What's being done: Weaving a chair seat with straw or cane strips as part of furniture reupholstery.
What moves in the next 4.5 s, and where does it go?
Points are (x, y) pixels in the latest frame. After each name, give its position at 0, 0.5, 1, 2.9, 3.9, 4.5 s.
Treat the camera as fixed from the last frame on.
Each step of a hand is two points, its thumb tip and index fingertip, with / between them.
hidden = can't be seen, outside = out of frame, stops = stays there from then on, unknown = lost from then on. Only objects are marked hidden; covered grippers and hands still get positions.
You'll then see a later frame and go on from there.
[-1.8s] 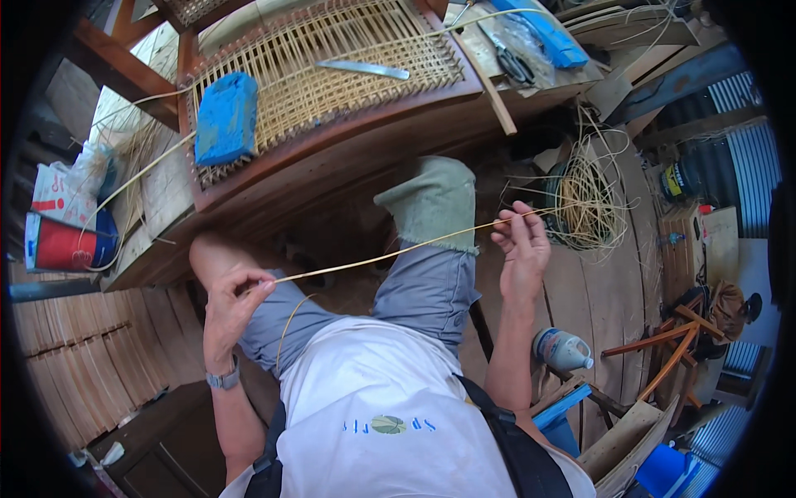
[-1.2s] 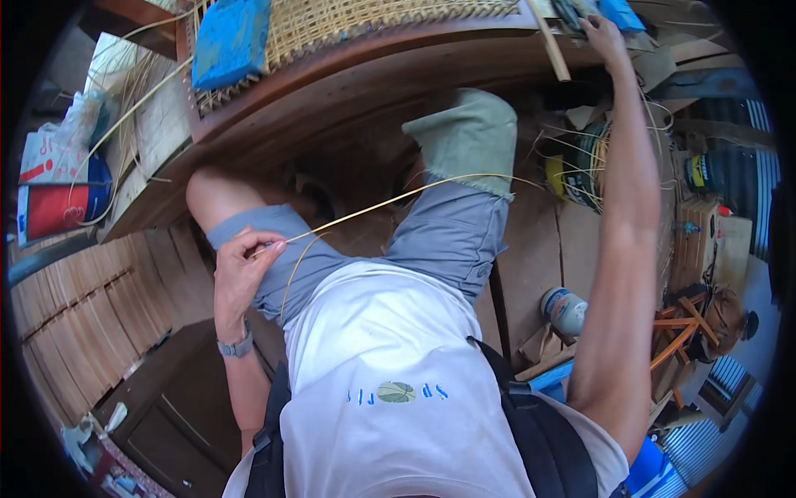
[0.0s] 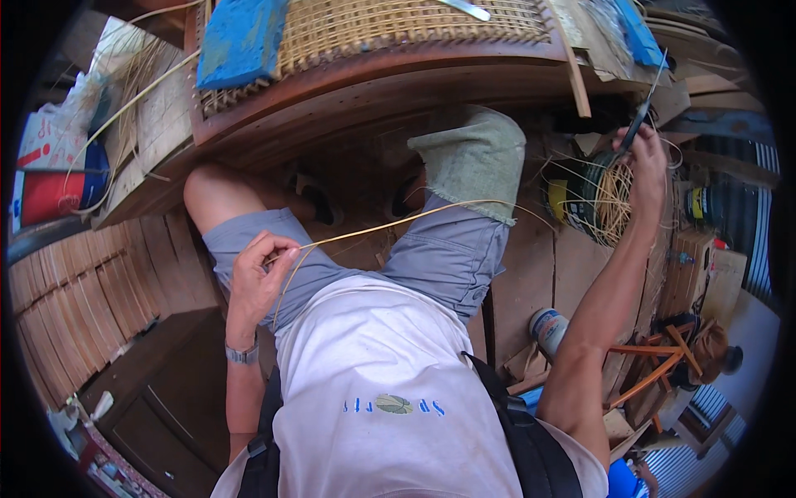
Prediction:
thin yellow cane strip: (379, 227) (419, 237) (353, 232) (470, 156) (482, 154) (373, 212)
black-handled scissors: (642, 112) (595, 40) stops
left hand: (297, 252)/(297, 251) (353, 259)/(354, 266) (436, 194)/(434, 195) (455, 163)/(446, 172) (473, 156)/(464, 151) (288, 265)/(291, 268)
right hand: (635, 126)/(630, 121) (599, 55)/(610, 56) (381, 4)/outside (656, 61)/(660, 50) (494, 175)/(505, 174) (490, 183)/(503, 185)

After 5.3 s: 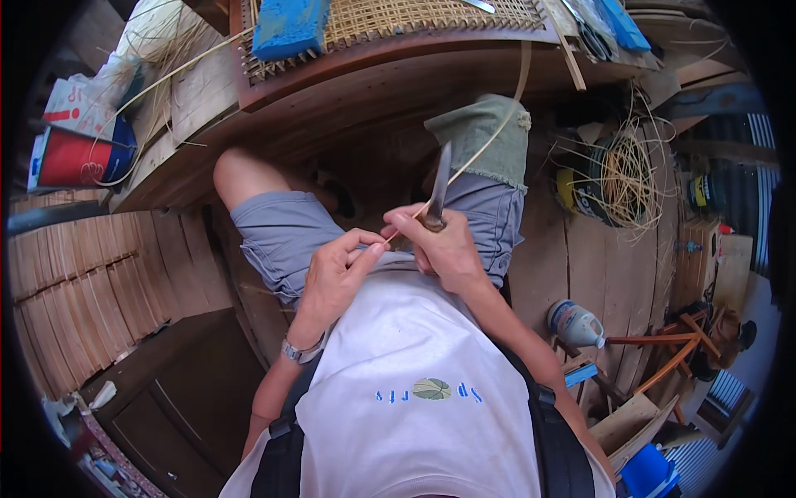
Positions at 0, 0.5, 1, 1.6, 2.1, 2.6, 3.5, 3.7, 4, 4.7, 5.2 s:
thin yellow cane strip: (404, 224) (403, 215) (385, 194) (402, 211) (403, 213) (154, 248) (291, 183) (382, 197) (402, 203) (421, 221) (427, 217)
knife with brown wrapped handle: (437, 205) (567, 162) (560, 185) (402, 211) (394, 223) (406, 221) (434, 169) (560, 179) (603, 194) (446, 190) (521, 199)
left hand: (373, 247)/(376, 249) (314, 245)/(315, 250) (351, 236)/(363, 248) (380, 234)/(385, 240) (341, 221)/(325, 190) (80, 112)/(100, 101) (378, 200)/(376, 209) (330, 211)/(334, 224) (334, 222)/(337, 234) (375, 266)/(379, 278) (391, 241)/(391, 247)
right hand: (405, 211)/(399, 215) (531, 159)/(530, 154) (540, 185)/(530, 174) (408, 219)/(388, 208) (406, 228)/(399, 216) (407, 237)/(409, 213) (403, 176)/(399, 169) (534, 162)/(528, 163) (591, 182)/(590, 181) (457, 197)/(450, 181) (493, 186)/(480, 188)

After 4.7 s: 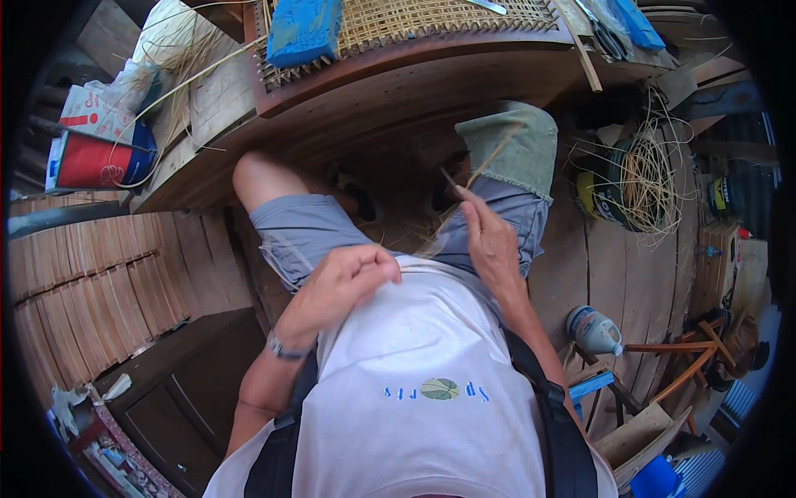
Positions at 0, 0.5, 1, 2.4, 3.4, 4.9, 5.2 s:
thin yellow cane strip: (435, 227) (442, 223) (448, 223) (418, 213) (451, 188) (359, 204) (356, 216)
knife with brown wrapped handle: (463, 195) (536, 205) (465, 241) (464, 218) (485, 217) (449, 230) (526, 243)
left hand: (389, 272)/(394, 283) (406, 247)/(406, 253) (432, 236)/(437, 244) (414, 226)/(416, 205) (426, 241)/(434, 254) (349, 198)/(358, 188) (309, 196)/(316, 185)
right hand: (473, 202)/(467, 186) (509, 192)/(495, 194) (478, 221)/(440, 220) (433, 228)/(429, 226) (448, 214)/(437, 207) (424, 234)/(409, 236) (494, 254)/(494, 257)

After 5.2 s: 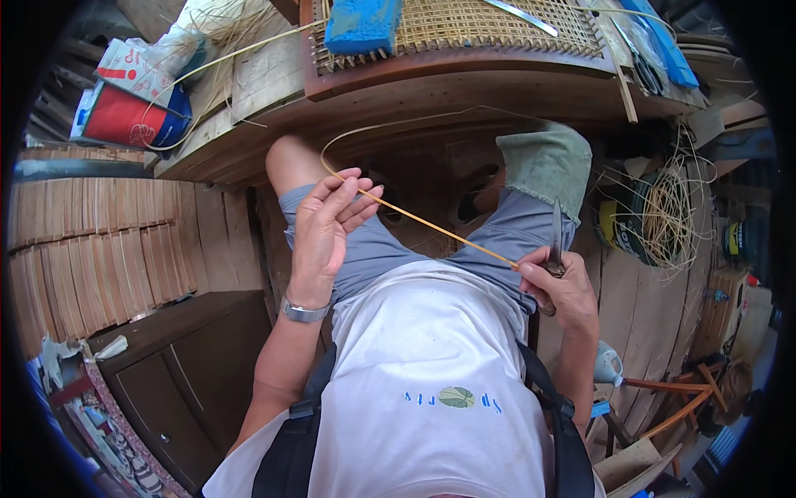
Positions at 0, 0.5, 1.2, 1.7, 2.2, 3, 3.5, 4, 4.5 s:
thin yellow cane strip: (392, 208) (399, 210) (434, 217) (445, 242) hidden hidden hidden hidden hidden
knife with brown wrapped handle: (555, 255) (562, 258) (469, 222) (450, 201) (485, 223) (649, 47) (657, 57) stops
left hand: (347, 182)/(354, 173) (333, 170)/(343, 160) (409, 246)/(419, 246) (384, 244)/(396, 253) unknown
right hand: (521, 263)/(519, 266) (531, 273)/(526, 274) (479, 198)/(436, 196) (457, 213)/(449, 199) (477, 243)/(483, 221) (637, 52)/(644, 46) (676, 252)/(679, 250) (737, 285)/(733, 281) unknown

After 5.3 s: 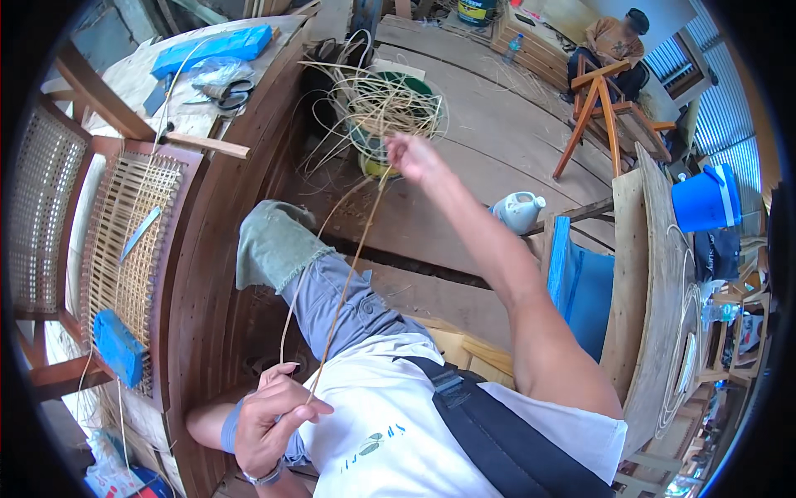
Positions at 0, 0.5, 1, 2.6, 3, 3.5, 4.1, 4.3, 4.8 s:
thin yellow cane strip: (354, 261) (376, 208) (252, 351) (239, 473) (220, 405) (209, 370) (263, 373) (256, 363) (264, 345)
left hand: (311, 395)/(323, 401) (328, 375)/(341, 372) outside outside (247, 429)/(253, 420) outside/(204, 497) (227, 453)/(213, 441) (266, 400)/(266, 390) (239, 450)/(233, 442)
right hand: (396, 137)/(389, 138) outside (337, 84)/(327, 86) (324, 275)/(329, 270) (261, 434)/(264, 424) (247, 237)/(239, 239) (249, 325)/(246, 321) (252, 352)/(247, 349) (275, 285)/(270, 282)

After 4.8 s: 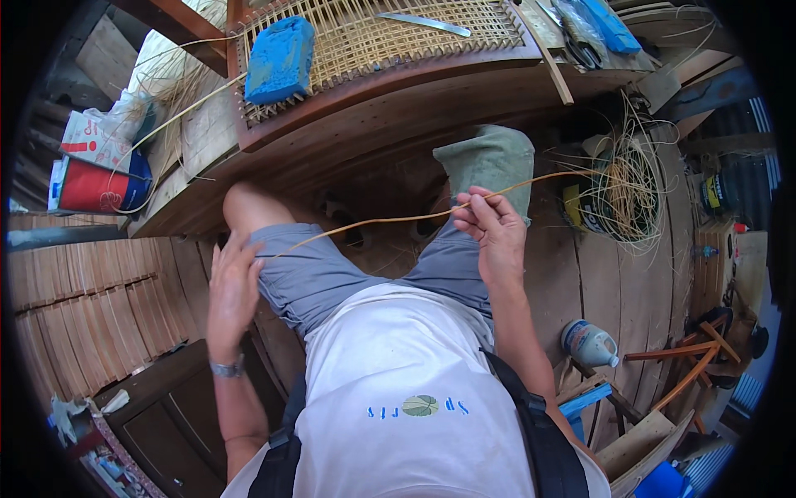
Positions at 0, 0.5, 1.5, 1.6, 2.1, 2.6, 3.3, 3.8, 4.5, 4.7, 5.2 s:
knife with brown wrapped handle: (565, 31) (565, 31) (565, 31) (565, 31) (565, 31) (577, 31) (609, 118) (515, 160) (520, 167) (514, 162) (510, 160)
thin yellow cane strip: (404, 219) (420, 224) (443, 205) (436, 212) (494, 194) (510, 232) (463, 160) (481, 162) stops
left hand: (262, 261)/(263, 248) (357, 250)/(357, 257) (317, 225)/(313, 228) (319, 222)/(317, 226) (340, 213)/(344, 217) (471, 237)/(475, 239) (456, 165)/(452, 173) (477, 162)/(470, 167) (477, 159)/(468, 162) stops
right hand: (478, 197)/(472, 189) (486, 195)/(479, 187) (537, 197)/(537, 184) (544, 196)/(543, 185) (666, 197)/(665, 198) (577, 33)/(583, 35) (601, 127)/(595, 122) (518, 190)/(526, 159) (518, 180)/(526, 162) (512, 180)/(527, 158) (507, 179)/(521, 155)

